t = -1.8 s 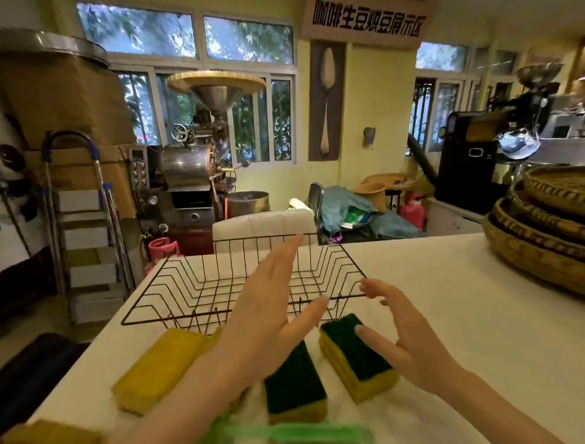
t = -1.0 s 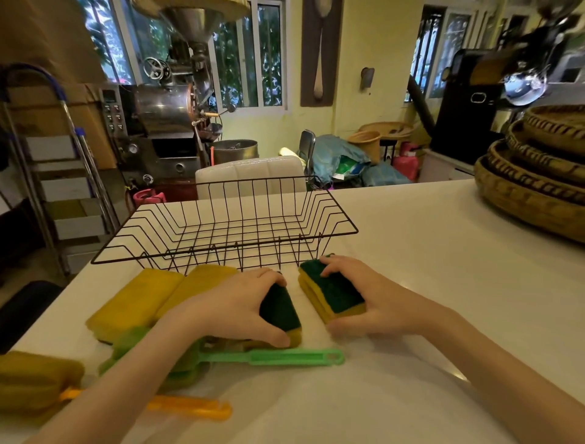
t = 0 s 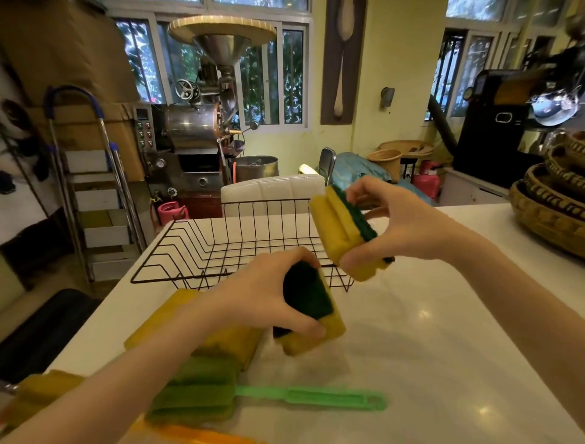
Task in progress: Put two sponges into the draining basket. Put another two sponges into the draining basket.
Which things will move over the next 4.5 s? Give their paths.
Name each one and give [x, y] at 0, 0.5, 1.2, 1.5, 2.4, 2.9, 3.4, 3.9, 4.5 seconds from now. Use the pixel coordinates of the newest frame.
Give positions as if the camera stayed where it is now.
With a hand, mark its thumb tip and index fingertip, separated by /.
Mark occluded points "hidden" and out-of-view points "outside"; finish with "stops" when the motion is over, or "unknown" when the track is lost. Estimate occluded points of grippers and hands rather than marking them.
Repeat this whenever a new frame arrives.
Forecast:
yellow sponge with green scouring pad: [308, 307] [238, 206] [216, 245] [215, 246] [215, 250] [217, 251] [210, 252] stops
yellow sponge with green scouring pad: [348, 233] [279, 159] [246, 212] [249, 241] [246, 247] stops
yellow sponge with green scouring pad: [165, 319] [165, 319] [165, 319] [165, 319] [165, 319] [165, 319] [165, 319] [165, 319] [185, 327]
yellow sponge with green scouring pad: [230, 339] [230, 339] [230, 339] [230, 339] [230, 339] [230, 339] [230, 339] [230, 339] [249, 325]
left hand: [328, 330]/[329, 266] [246, 221]/[247, 175] [222, 256]/[234, 225] [220, 257]/[231, 223] [222, 263]/[231, 236] [223, 261]/[229, 240] [219, 266]/[223, 220] [198, 346]/[204, 306] [195, 356]/[192, 298]
right hand: [344, 261]/[336, 207] [263, 161]/[289, 141] [235, 225]/[245, 194] [234, 252]/[247, 220] [236, 260]/[233, 232] [234, 262]/[233, 238] [202, 258]/[196, 214] [236, 380]/[213, 320] [255, 330]/[242, 306]

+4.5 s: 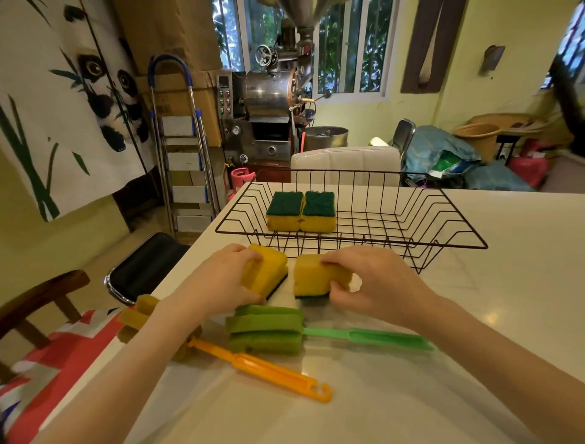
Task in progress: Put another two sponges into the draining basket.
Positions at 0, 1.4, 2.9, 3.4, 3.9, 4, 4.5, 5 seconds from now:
yellow sponge with green scouring pad: [261, 272] [254, 269] hidden [265, 287] [288, 208] [302, 191] [360, 189] [358, 208]
yellow sponge with green scouring pad: [320, 278] [348, 291] [336, 295] [338, 296] [375, 195] [387, 169] [407, 167] [392, 195]
left hand: [270, 296]/[269, 248] [256, 277]/[272, 250] unknown
right hand: [329, 281]/[316, 260] [356, 285]/[379, 284] [307, 301]/[337, 261] [313, 299]/[333, 255] [373, 187]/[368, 173] [377, 169]/[379, 150] [408, 149]/[409, 149] [383, 190]/[389, 161]

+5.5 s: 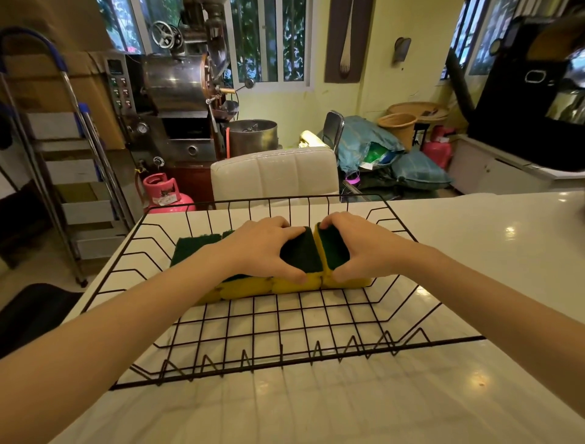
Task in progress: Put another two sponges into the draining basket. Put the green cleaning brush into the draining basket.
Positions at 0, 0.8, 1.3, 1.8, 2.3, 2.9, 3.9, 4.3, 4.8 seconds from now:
green sponge brush: outside outside outside outside outside outside outside outside [261, 305]
left hand: [312, 275]/[311, 222] [294, 301]/[310, 226] [300, 294]/[313, 223] [308, 287]/[313, 234] [250, 289]/[272, 237] [235, 389]/[250, 295] outside outside/[228, 424] [196, 338]/[210, 260]
right hand: [324, 275]/[316, 223] [329, 273]/[309, 231] [334, 284]/[313, 220] [307, 276]/[295, 229] [309, 280]/[299, 239] [257, 325]/[249, 264] outside outside/[302, 427] [339, 303]/[326, 291]

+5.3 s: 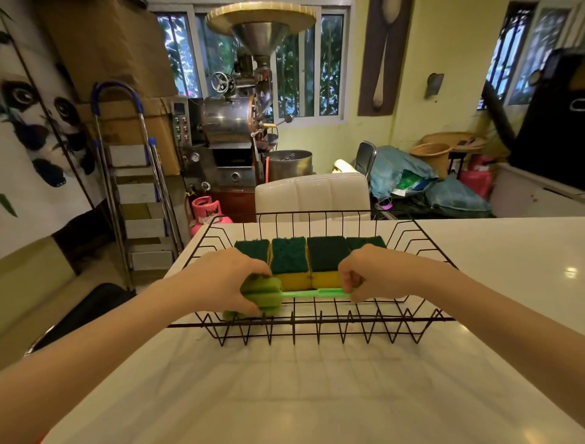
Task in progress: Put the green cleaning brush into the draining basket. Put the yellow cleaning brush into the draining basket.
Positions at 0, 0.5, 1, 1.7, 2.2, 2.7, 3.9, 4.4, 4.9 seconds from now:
yellow sponge brush with orange handle: outside outside outside outside outside [262, 389] [409, 198] [360, 251] [336, 270]
left hand: [270, 306]/[281, 270] [265, 305]/[278, 270] [265, 279]/[278, 245] outside/[160, 388] outside [214, 415]/[225, 337] [386, 240]/[382, 233] [320, 262]/[333, 264] [284, 278]/[297, 283]
right hand: [347, 296]/[341, 290] [340, 298]/[337, 299] [328, 272]/[310, 246] outside outside [293, 415]/[268, 386] [402, 200]/[391, 188] [371, 249]/[341, 242] [361, 291]/[345, 240]

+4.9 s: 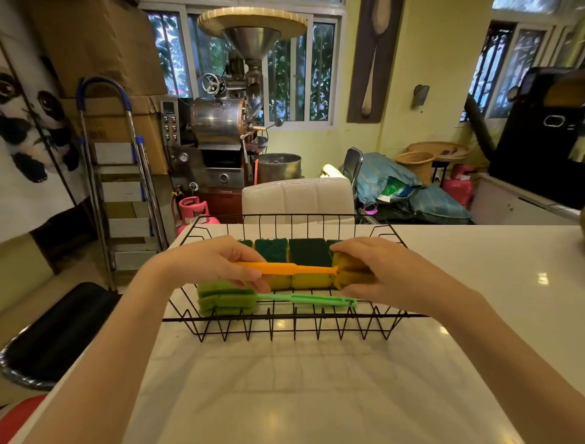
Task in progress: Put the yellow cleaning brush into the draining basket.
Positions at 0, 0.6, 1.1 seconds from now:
yellow sponge brush with orange handle: [313, 269] [318, 305] [313, 315]
left hand: [263, 276]/[275, 281] [275, 306]/[289, 303] [299, 287]/[293, 314]
right hand: [336, 289]/[323, 242] [345, 310]/[332, 280] [336, 292]/[338, 294]

